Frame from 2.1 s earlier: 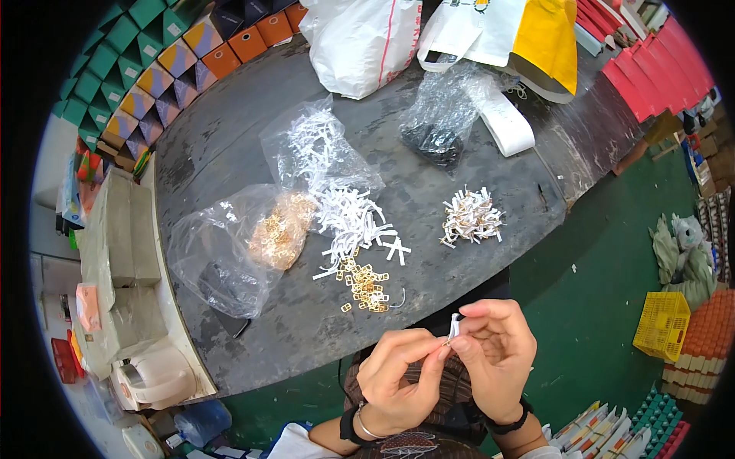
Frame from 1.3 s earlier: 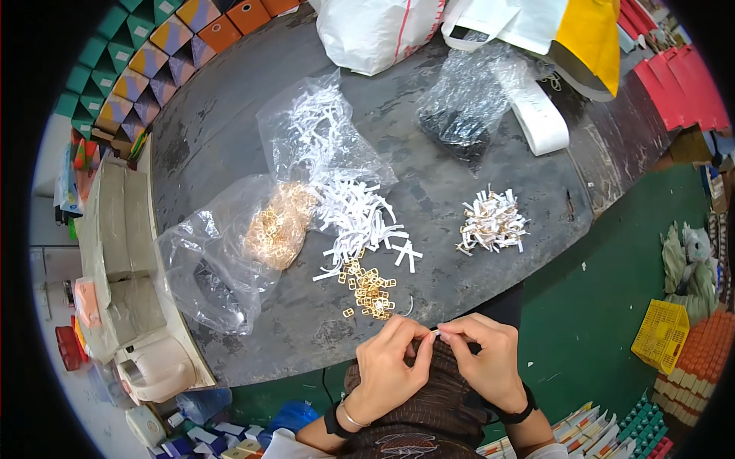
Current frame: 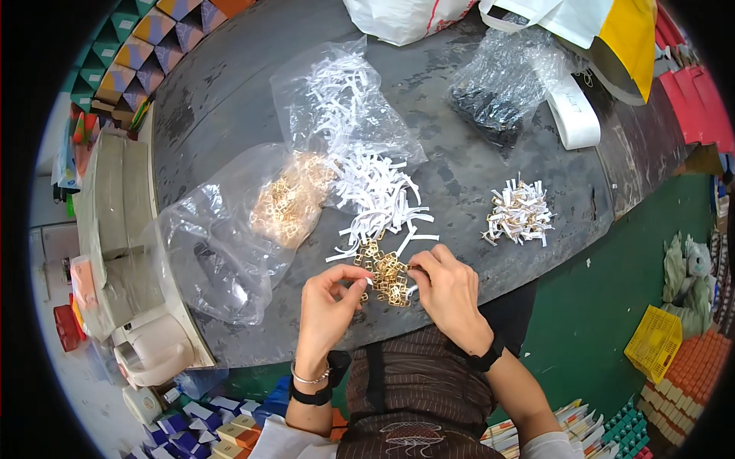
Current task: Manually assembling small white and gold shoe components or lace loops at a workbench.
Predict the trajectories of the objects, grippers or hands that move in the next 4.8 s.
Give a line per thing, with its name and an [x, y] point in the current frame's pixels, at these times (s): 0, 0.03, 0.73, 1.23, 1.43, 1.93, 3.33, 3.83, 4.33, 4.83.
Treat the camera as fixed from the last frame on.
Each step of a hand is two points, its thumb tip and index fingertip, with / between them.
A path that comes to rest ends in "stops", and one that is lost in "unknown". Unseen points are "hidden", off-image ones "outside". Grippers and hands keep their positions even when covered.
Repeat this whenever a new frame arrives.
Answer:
short white strap: [367, 281] [367, 282] [438, 364] [453, 409] [453, 407] [453, 398] [463, 401] [466, 398] [473, 392] [466, 388]
small gold buckle: [405, 270] [405, 269] [461, 383] [466, 402] [468, 392] [465, 384] [463, 389] [465, 386] [471, 383] [467, 375]
left hand: [363, 281]/[368, 277] [363, 283]/[369, 278] [430, 353]/[447, 348] [446, 399]/[468, 392] [453, 396]/[465, 385] [450, 391]/[462, 376] [452, 391]/[457, 371] [449, 388]/[455, 374] [462, 384]/[473, 369] [457, 375]/[465, 364]
right hand: [419, 272]/[419, 265] [419, 271]/[420, 264] [466, 376]/[465, 392] [474, 399]/[474, 413] [468, 397]/[472, 404] [475, 382]/[475, 375] [477, 388]/[474, 381] [473, 391]/[472, 382] [490, 385]/[494, 366] [488, 384]/[480, 371]

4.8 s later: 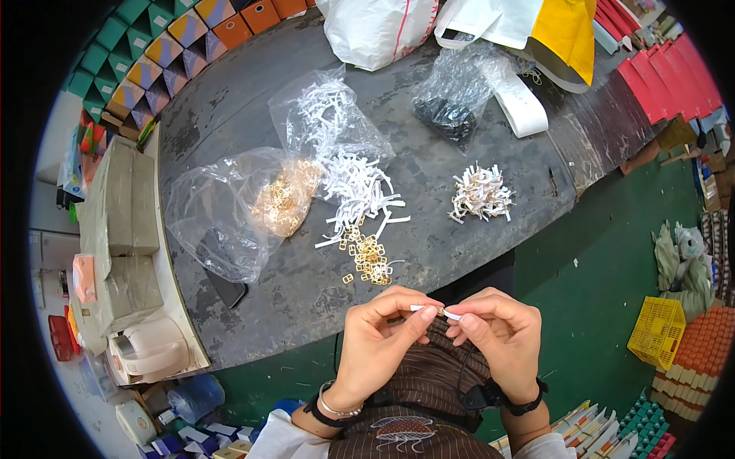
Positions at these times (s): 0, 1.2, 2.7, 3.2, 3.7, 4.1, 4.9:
left hand: [432, 314]/[439, 305] [432, 317]/[436, 303] [430, 314]/[442, 304] [416, 303]/[439, 304] [431, 305]/[424, 295] [437, 316]/[437, 299] [427, 306]/[426, 297]
right hand: [462, 317]/[453, 306] [447, 319]/[445, 303] [455, 307]/[446, 312] [456, 307]/[443, 309] [452, 306]/[437, 300] [454, 303]/[443, 298] [445, 314]/[454, 302]

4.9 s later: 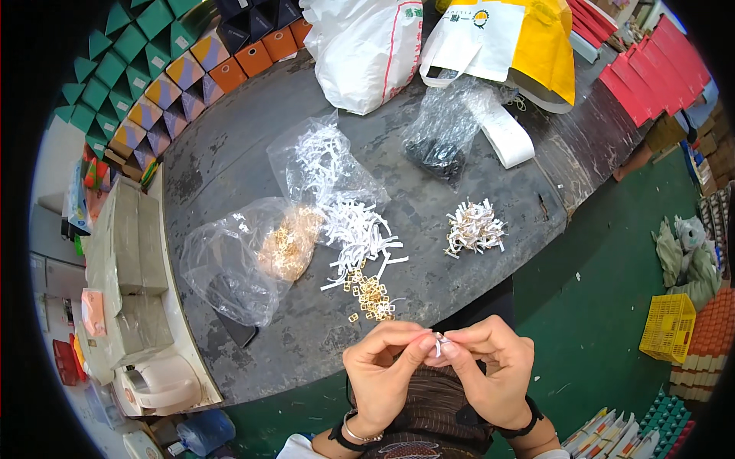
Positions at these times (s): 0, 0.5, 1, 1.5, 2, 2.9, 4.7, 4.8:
short white strap: [438, 345] [440, 340] [446, 340] [448, 345] [449, 361] [433, 355] [429, 344] [429, 344]
small gold buckle: [438, 339] [435, 340] [440, 344] [442, 346] [444, 355] [448, 353] [437, 345] [437, 345]
left hand: [426, 341]/[425, 332] [423, 345]/[424, 340] [433, 348]/[426, 344] [437, 354]/[431, 348] [440, 364]/[439, 360] [442, 357]/[440, 355] [426, 346]/[428, 348] [425, 345]/[426, 347]
right hand: [442, 347]/[450, 335] [442, 343]/[444, 336] [451, 340]/[455, 333] [457, 342]/[459, 335] [455, 356]/[446, 339] [454, 357]/[455, 349] [444, 344]/[438, 344] [443, 343]/[438, 344]

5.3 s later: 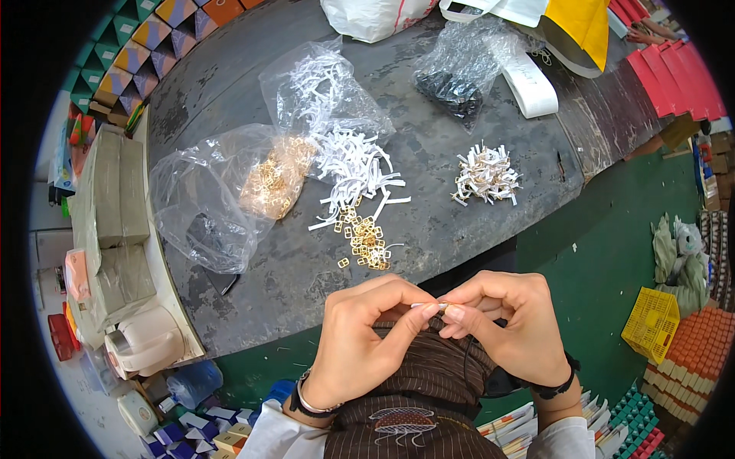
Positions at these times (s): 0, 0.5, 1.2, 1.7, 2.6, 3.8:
short white strap: [432, 305] [417, 300] [425, 308] [445, 316] [451, 321] [447, 297]
small gold buckle: [442, 308] [430, 307] [439, 308] [446, 319] [451, 319] [447, 295]
left hand: [430, 308]/[433, 303] [418, 299]/[419, 302] [422, 310]/[422, 307] [431, 327]/[441, 323] [427, 335]/[442, 318] [433, 308]/[438, 298]
right hand: [453, 306]/[445, 304] [438, 311]/[441, 312] [444, 316]/[448, 313] [447, 320]/[451, 313] [447, 321]/[453, 317] [455, 331]/[480, 291]

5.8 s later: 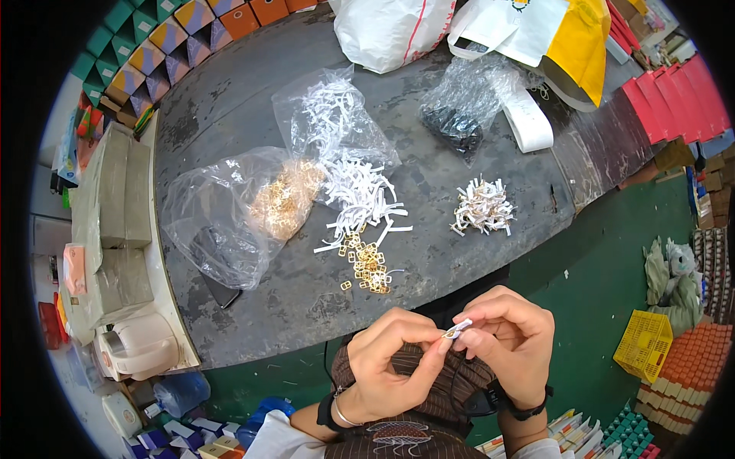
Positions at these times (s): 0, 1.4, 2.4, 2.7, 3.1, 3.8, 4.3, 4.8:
short white strap: [458, 329] [454, 287] hidden hidden hidden hidden hidden hidden
small gold buckle: [450, 334] [451, 291] hidden hidden hidden hidden hidden hidden
short white strap: [400, 229] [400, 229] [400, 229] [400, 229] [402, 230] [447, 315] [454, 351] [452, 329]
small gold buckle: hidden hidden hidden [381, 261] [433, 262] [455, 316] [455, 348] [451, 334]
left hand: [446, 338]/[440, 331] [444, 302]/[446, 292] [437, 351]/[445, 350] [365, 274]/[368, 268] [403, 237]/[402, 227] [447, 314]/[445, 312] [446, 341]/[447, 336] [438, 341]/[446, 331]
right hand: [464, 327]/[460, 318] [459, 279]/[459, 277] [398, 265]/[397, 256] [389, 263]/[390, 258] [436, 260]/[438, 259] [463, 314]/[456, 302] [465, 347]/[459, 335] [460, 337]/[461, 323]

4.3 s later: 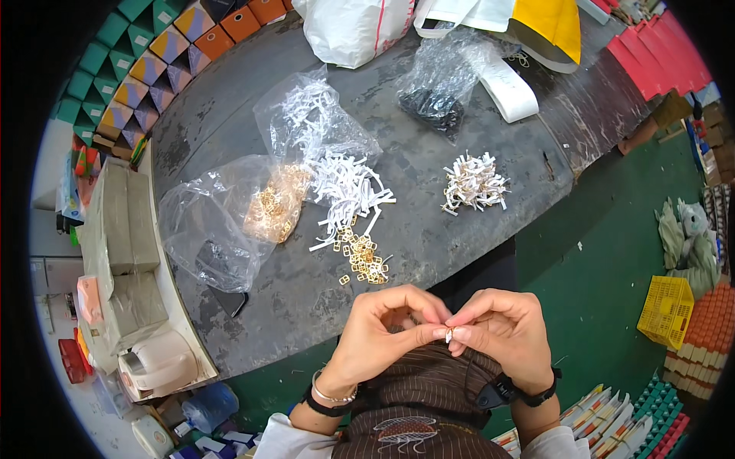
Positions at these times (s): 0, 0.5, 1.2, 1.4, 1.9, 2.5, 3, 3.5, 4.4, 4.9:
short white strap: [448, 335] [442, 312] [440, 322] [433, 332] [432, 315] [433, 302] [434, 307] [429, 305] [440, 314] [443, 316]
small gold buckle: [449, 332] [443, 317] [443, 321] [435, 330] [427, 320] [430, 314] [431, 308] [428, 307] [429, 316] [432, 318]
left hand: [439, 325]/[440, 320] [431, 325]/[437, 314] [423, 329]/[425, 311] [427, 332]/[421, 313] [419, 329]/[422, 310] [419, 321]/[414, 308] [419, 316]/[423, 296] [419, 317]/[416, 300] [426, 324]/[424, 302] [428, 325]/[430, 313]
right hand: [459, 330]/[451, 318] [452, 319]/[452, 305] [453, 320]/[452, 294] [447, 327]/[444, 302] [436, 322]/[438, 290] [442, 317]/[443, 308] [447, 307]/[445, 306] [442, 306]/[440, 300] [451, 311]/[455, 286] [454, 317]/[452, 291]

